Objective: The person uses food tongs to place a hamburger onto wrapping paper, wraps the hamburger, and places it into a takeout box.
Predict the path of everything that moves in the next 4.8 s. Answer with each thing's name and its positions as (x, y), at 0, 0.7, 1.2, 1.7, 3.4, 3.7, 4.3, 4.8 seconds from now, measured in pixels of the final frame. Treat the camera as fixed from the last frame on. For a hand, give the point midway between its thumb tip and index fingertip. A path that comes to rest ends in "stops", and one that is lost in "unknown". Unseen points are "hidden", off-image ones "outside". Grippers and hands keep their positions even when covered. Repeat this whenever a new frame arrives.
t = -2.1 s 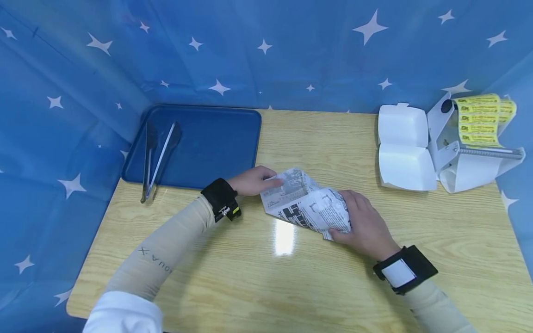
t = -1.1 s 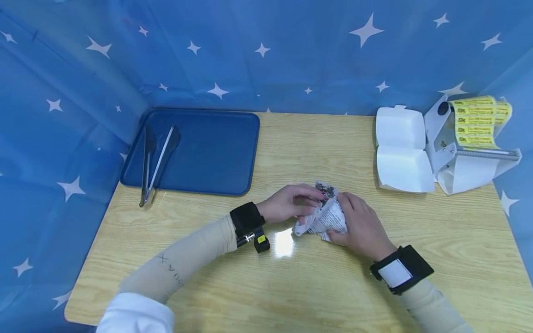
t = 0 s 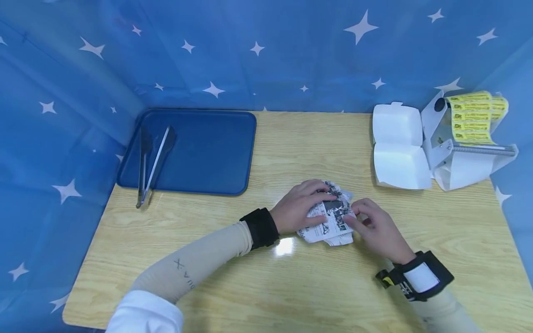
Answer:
white backing strip of the label roll: (471, 169) (471, 169) (471, 169) (471, 169) (464, 173) stops
right hand: (344, 219) (346, 215) (341, 206) (335, 212) (474, 185) unknown

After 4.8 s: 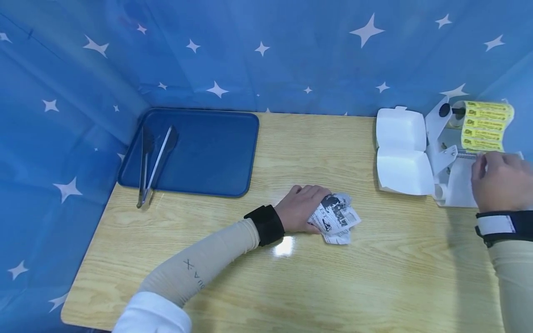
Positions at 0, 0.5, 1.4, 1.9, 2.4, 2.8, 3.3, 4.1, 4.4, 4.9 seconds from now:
yellow sticker label: hidden hidden (353, 205) (352, 216) (346, 221) (347, 218) (346, 221) stops
right hand: (484, 159) (465, 167) (352, 218) (351, 221) (343, 213) (341, 215) (340, 216) (341, 216) (341, 215) (394, 187)

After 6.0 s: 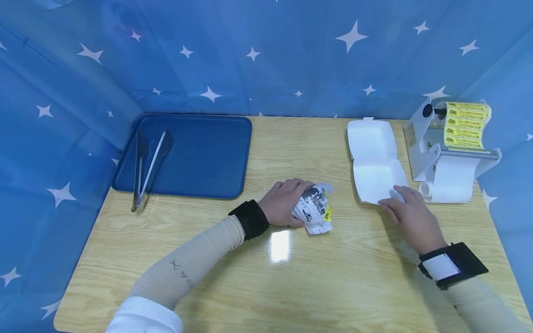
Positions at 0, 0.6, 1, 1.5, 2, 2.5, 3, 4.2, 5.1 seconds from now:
hamburger wrapped in newsprint-pattern paper: (312, 207) (299, 196) (298, 195) (296, 197) (293, 196) (304, 192) (363, 225) (348, 234) (338, 225)
white clamshell takeout box with green printed lid: (376, 162) (362, 207) (361, 213) (361, 213) (361, 213) (361, 213) (361, 213) (361, 213) (344, 202)
yellow sticker label: (327, 214) (314, 201) (316, 200) (317, 201) hidden hidden hidden (372, 241) (362, 225)
left hand: (308, 205) (294, 195) (295, 195) (286, 192) (288, 192) (296, 190) (347, 223) (340, 228) (312, 163)
right hand: (379, 207) (355, 259) (345, 231) (306, 191) (303, 195) (312, 194) (369, 224) (361, 230) (370, 173)

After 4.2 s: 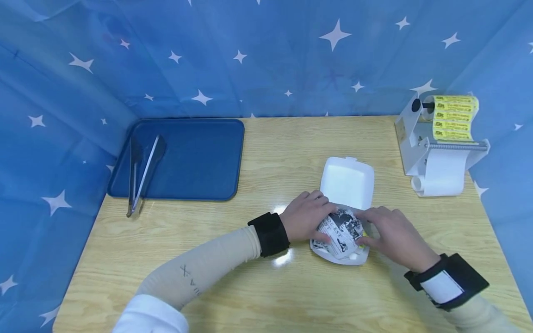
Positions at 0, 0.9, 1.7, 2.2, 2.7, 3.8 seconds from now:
hamburger wrapped in newsprint-pattern paper: (340, 231) (330, 223) (330, 223) hidden hidden hidden
white clamshell takeout box with green printed lid: (344, 209) (330, 199) (334, 210) (333, 216) stops
yellow sticker label: (363, 237) (353, 222) (353, 222) hidden hidden hidden
left hand: (333, 226) (302, 162) (309, 175) (318, 223) stops
right hand: (353, 226) (361, 170) (355, 189) (350, 220) (348, 227) (345, 227)

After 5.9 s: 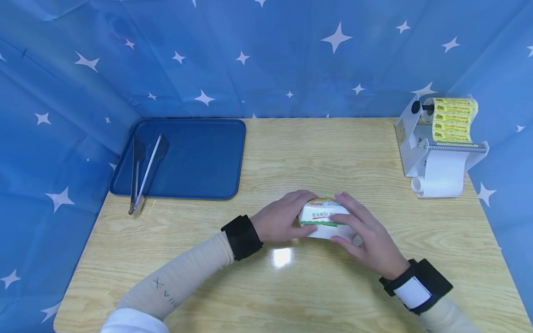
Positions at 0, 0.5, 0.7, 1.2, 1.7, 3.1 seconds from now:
white clamshell takeout box with green printed lid: (326, 217) (327, 218) (327, 219) (328, 218) (324, 213) (312, 210)
left hand: (315, 211) (319, 224) (318, 226) (317, 224) (312, 207) (304, 210)
right hand: (330, 226) (329, 223) (329, 223) (335, 219) (340, 210) (325, 211)

